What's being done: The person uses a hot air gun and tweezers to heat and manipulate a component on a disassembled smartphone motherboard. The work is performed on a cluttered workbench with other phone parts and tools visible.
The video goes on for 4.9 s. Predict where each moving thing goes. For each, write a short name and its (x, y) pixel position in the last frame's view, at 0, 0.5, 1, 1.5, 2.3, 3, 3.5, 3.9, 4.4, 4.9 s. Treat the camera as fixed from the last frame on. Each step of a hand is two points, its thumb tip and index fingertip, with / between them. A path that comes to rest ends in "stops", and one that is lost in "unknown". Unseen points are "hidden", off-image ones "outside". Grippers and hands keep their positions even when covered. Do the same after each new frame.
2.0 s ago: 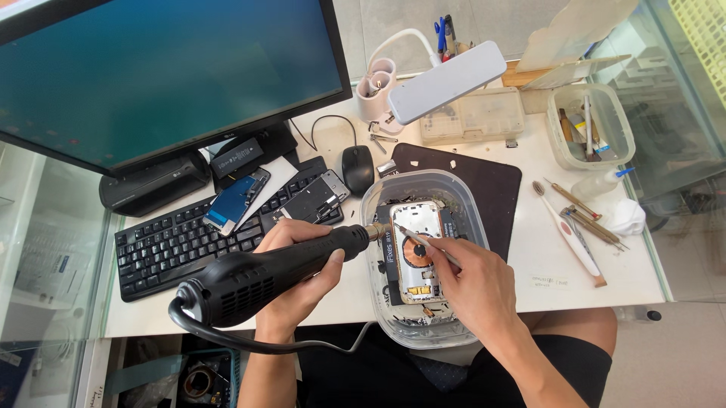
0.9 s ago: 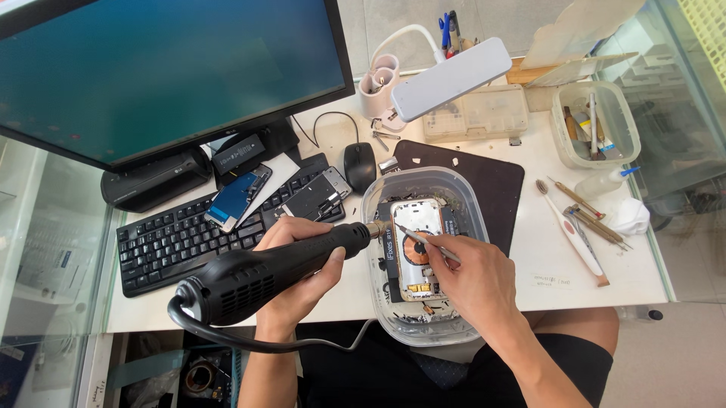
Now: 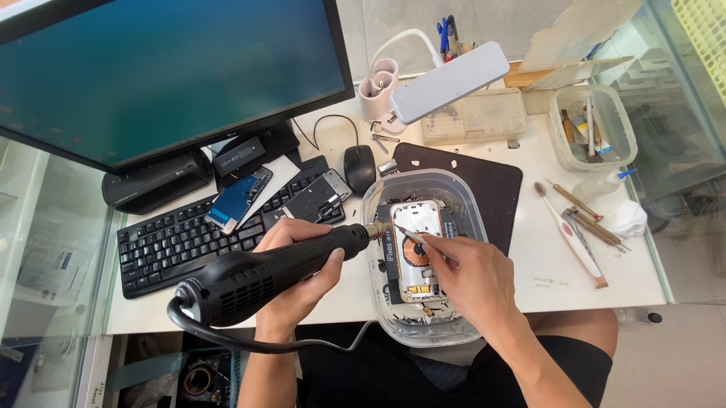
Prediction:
black hot air gun: (276, 269) (276, 269) (277, 271) (275, 267) (284, 229) (279, 227) stops
slim metal tweezers: (427, 243) (426, 239) (429, 235) (428, 234) (426, 231) stops
left hand: (340, 251)/(325, 234) (341, 250)/(325, 233) (343, 251)/(325, 234) (342, 249)/(326, 232) (340, 221)/(329, 212) (336, 218)/(326, 212) stops
right hand: (429, 247)/(425, 240) (431, 246)/(428, 232) (434, 245)/(440, 242) (433, 243)/(434, 239) (435, 238)/(435, 227) (438, 233)/(443, 233) (441, 237)/(444, 233) (440, 233)/(440, 228) stops

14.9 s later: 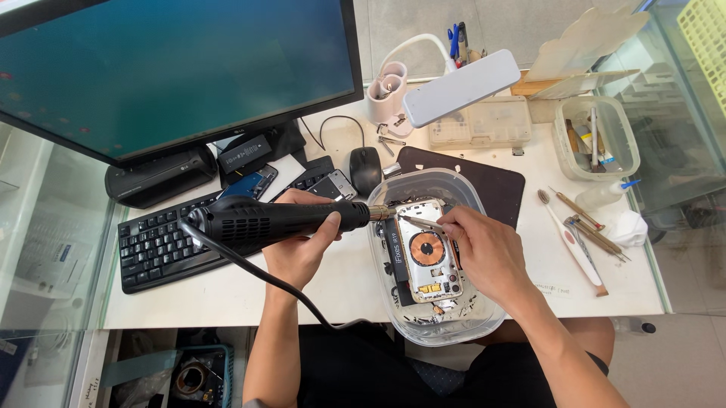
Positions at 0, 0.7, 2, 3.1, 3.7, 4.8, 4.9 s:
slim metal tweezers: (436, 224) (435, 225) (435, 224) (433, 247) (431, 247) (423, 244) (425, 242)
right hand: (449, 224)/(445, 226) (450, 226)/(446, 226) (452, 230)/(448, 227) (444, 257)/(444, 250) (442, 258)/(443, 251) (433, 256)/(431, 246) (433, 257)/(430, 247)

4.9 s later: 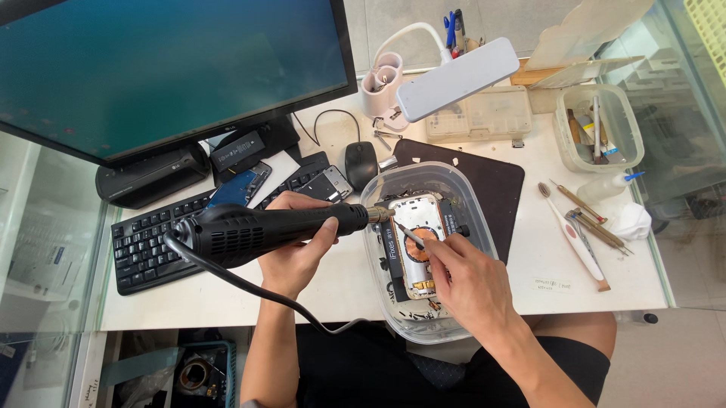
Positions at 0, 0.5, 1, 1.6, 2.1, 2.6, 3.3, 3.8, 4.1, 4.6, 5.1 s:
right hand: (431, 257)/(429, 247) (432, 250)/(428, 239) (427, 252)/(423, 236) (432, 255)/(426, 240) (438, 248)/(427, 235) (429, 239)/(423, 234) (428, 242)/(421, 231) (428, 244)/(421, 235) (428, 245)/(420, 233) (427, 242)/(418, 231) (427, 246)/(415, 225)

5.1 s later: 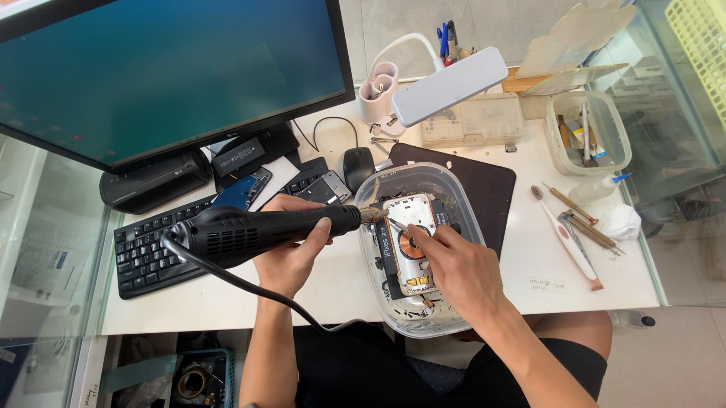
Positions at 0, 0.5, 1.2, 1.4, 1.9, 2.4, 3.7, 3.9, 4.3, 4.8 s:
right hand: (425, 247)/(413, 226) (427, 245)/(417, 229) (429, 247)/(421, 233) (429, 249)/(421, 234) (427, 247)/(418, 232) (425, 251)/(417, 231) (418, 256)/(412, 233) (417, 255)/(411, 232) (418, 253)/(411, 230) (418, 248)/(422, 240)

